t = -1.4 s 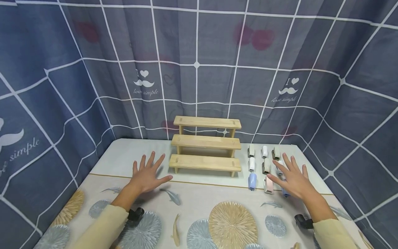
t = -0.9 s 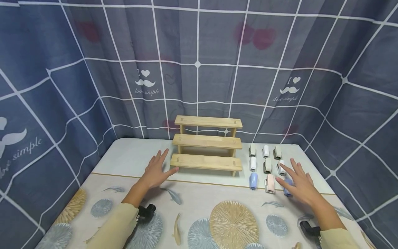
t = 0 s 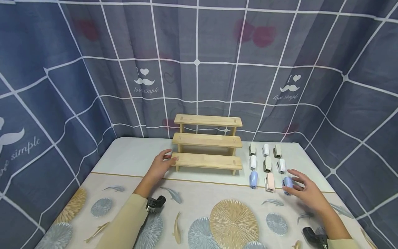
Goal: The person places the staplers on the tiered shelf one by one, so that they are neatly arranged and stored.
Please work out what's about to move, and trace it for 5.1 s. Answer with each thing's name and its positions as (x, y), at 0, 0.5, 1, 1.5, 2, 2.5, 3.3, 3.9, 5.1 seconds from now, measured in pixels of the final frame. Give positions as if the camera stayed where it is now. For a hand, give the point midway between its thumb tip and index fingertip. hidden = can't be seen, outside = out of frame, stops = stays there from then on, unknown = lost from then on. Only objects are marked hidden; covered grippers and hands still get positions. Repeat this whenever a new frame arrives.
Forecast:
small blue stapler: (288, 185) (288, 185) (287, 185) (287, 185) (286, 185) (287, 184) (279, 174) (264, 167) (229, 152)
right hand: (287, 181) (287, 183) (288, 185) (287, 185) (286, 186) (286, 185) (278, 174) (263, 167) (228, 151)

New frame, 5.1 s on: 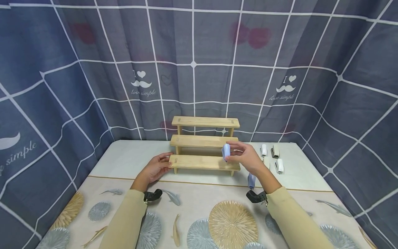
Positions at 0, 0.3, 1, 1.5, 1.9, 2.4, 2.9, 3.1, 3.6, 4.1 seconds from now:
small blue stapler: (226, 152) (217, 144) (197, 126) (188, 117) stops
right hand: (226, 152) (216, 144) (194, 124) (185, 115) (185, 114) (184, 115) (184, 115) (184, 115) (185, 114) (196, 117)

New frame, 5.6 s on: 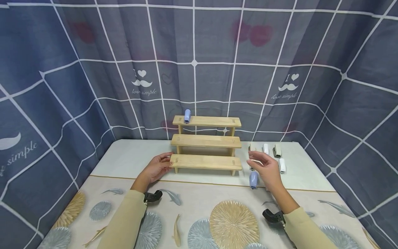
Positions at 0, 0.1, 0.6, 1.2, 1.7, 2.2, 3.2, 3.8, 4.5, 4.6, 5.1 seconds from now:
small pink stapler: (270, 182) (270, 182) (270, 182) (270, 182) (270, 182) (270, 182) (268, 182) (267, 180) (262, 172) (261, 171) (251, 167)
right hand: (249, 157) (252, 160) (264, 168) (270, 175) (270, 178) (269, 181) (267, 181) (266, 177) (261, 172) (260, 171) (251, 167)

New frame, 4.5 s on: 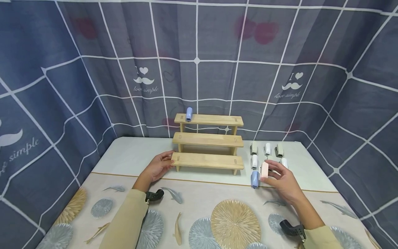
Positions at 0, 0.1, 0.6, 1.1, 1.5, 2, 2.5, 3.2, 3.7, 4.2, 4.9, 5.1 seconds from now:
small pink stapler: (264, 172) (263, 171) (254, 167) (244, 161) (235, 154) (223, 140) (214, 124) (207, 115) stops
right hand: (263, 172) (262, 171) (253, 166) (243, 160) (235, 154) (222, 139) (213, 123) (205, 114) (206, 114) (207, 114) (210, 114) (213, 115)

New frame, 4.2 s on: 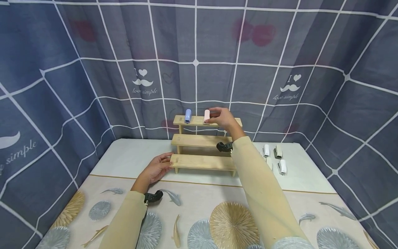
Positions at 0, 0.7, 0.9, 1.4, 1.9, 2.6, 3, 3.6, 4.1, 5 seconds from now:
right hand: (206, 116) (209, 115) (212, 116) (219, 125) (230, 137) (246, 155) (251, 165) (254, 175) (254, 180) (254, 180)

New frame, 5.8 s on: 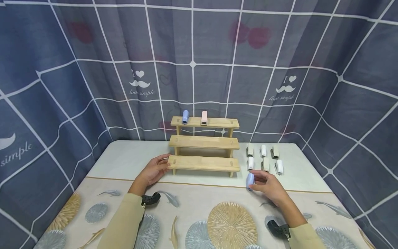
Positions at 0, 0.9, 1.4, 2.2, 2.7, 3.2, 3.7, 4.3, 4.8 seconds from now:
small blue stapler: (250, 181) (248, 178) (246, 175) (238, 160) (234, 147) (229, 133) (226, 122) (225, 117) (224, 118)
right hand: (249, 180) (247, 178) (245, 175) (237, 160) (233, 146) (229, 132) (226, 120) (224, 116) (224, 117)

